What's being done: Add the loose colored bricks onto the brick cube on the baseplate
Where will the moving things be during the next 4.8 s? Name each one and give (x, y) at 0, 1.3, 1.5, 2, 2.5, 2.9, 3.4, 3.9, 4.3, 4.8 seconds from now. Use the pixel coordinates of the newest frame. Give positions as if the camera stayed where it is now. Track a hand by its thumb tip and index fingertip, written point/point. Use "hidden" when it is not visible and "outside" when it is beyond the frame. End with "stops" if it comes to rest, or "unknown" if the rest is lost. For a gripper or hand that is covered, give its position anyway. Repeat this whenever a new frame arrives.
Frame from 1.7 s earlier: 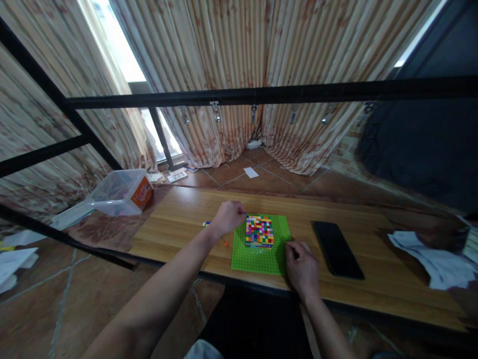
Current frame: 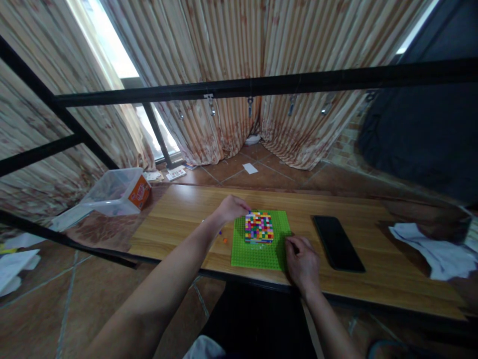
small blue brick: hidden hidden hidden hidden (224, 220) (247, 211) stops
left hand: (247, 214)/(250, 212) (212, 230)/(218, 228) (214, 229)/(219, 229) (214, 229)/(218, 228) (228, 218)/(234, 220) (242, 216)/(251, 211) (245, 215)/(252, 205) (245, 217)/(247, 206) (249, 209)/(253, 211) (250, 210)/(254, 213)

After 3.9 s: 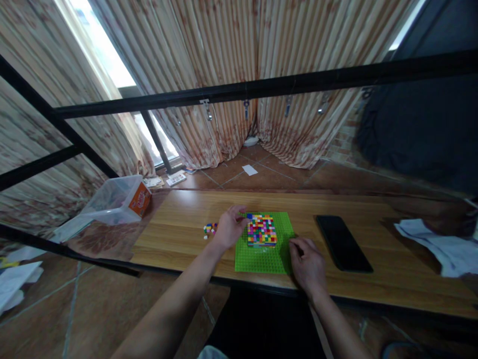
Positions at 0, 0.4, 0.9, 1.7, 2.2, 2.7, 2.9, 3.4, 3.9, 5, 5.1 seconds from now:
small orange brick: (228, 246) (228, 246) (228, 246) (228, 246) (228, 246) (228, 246) (228, 247) (228, 250) (259, 215) stops
left hand: (247, 220)/(248, 209) (250, 212)/(255, 214) (252, 213)/(256, 216) (250, 212)/(254, 219) (186, 222)/(188, 221) stops
right hand: (292, 243)/(287, 244) (292, 243)/(288, 243) (292, 243)/(287, 243) (291, 244)/(289, 244) (288, 256)/(286, 252) (238, 260)/(237, 254) (226, 246)/(226, 246) (231, 252)/(225, 251) (260, 215)/(258, 215) (253, 214)/(255, 214) (252, 215)/(255, 214)

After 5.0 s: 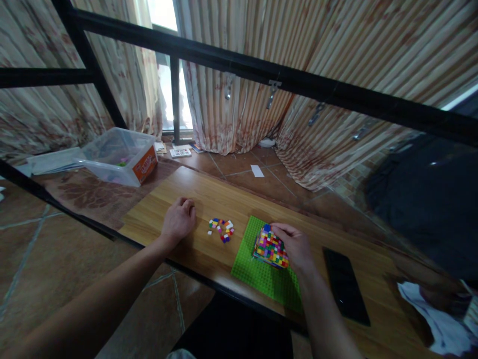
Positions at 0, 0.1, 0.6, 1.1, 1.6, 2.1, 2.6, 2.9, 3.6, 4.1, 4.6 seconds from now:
small indigo brick: (226, 239) (226, 239) (226, 239) (226, 239) (226, 239) (226, 239) (226, 239) (253, 243) (270, 228) stops
right hand: (272, 227)/(270, 226) (271, 227)/(271, 226) (270, 228)/(268, 226) (268, 228)/(265, 228) (271, 230)/(268, 227) (231, 244)/(222, 240) (229, 241)/(221, 240) (258, 245)/(249, 243) (273, 231)/(267, 223) (275, 229)/(271, 221) (270, 229)/(270, 221)

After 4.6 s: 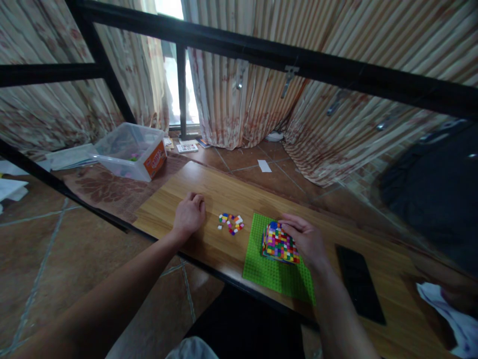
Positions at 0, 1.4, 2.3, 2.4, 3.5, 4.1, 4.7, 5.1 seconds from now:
small magenta brick: (232, 232) (232, 232) (232, 232) (232, 232) (276, 240) (315, 235) (293, 224) (282, 225)
right hand: (281, 224)/(281, 216) (281, 223)/(280, 219) (259, 230)/(254, 227) (243, 232)/(238, 230) (281, 244)/(275, 241) (318, 235)/(313, 234) (295, 224)/(290, 223) (286, 225)/(283, 223)

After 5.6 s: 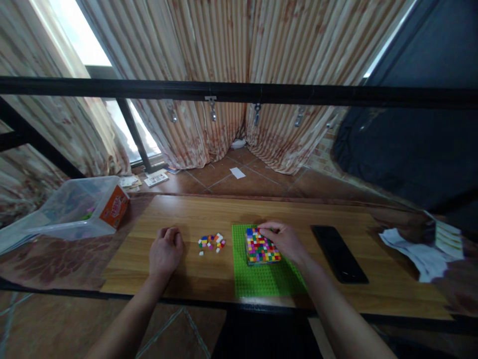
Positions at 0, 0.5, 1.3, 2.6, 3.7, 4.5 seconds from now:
small magenta brick: (258, 230) (255, 230) (255, 230) (297, 245) (277, 248) (257, 231)
right hand: (260, 230)/(257, 229) (257, 230)/(253, 232) (259, 231)/(254, 232) (299, 249)/(299, 241) (280, 246)/(275, 246) (256, 230)/(256, 230)

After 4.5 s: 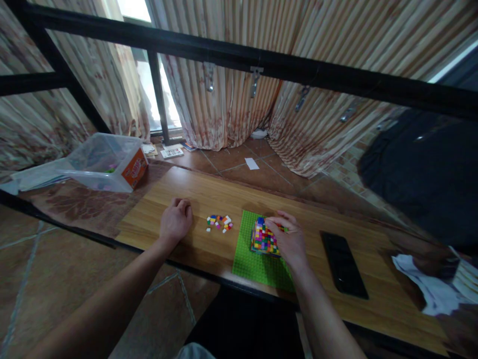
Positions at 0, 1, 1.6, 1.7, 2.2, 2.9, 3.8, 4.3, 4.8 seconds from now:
small white brick: (225, 230) (225, 230) (225, 230) (225, 230) (225, 230) (225, 230) (225, 230) (223, 228) (271, 228)
right hand: (267, 220)/(266, 221) (262, 221)/(263, 219) (263, 222)/(263, 220) (264, 221)/(263, 220) (265, 220)/(263, 220) (263, 220)/(261, 223) (238, 232)/(230, 229) (224, 232)/(218, 234) (272, 229)/(267, 229)

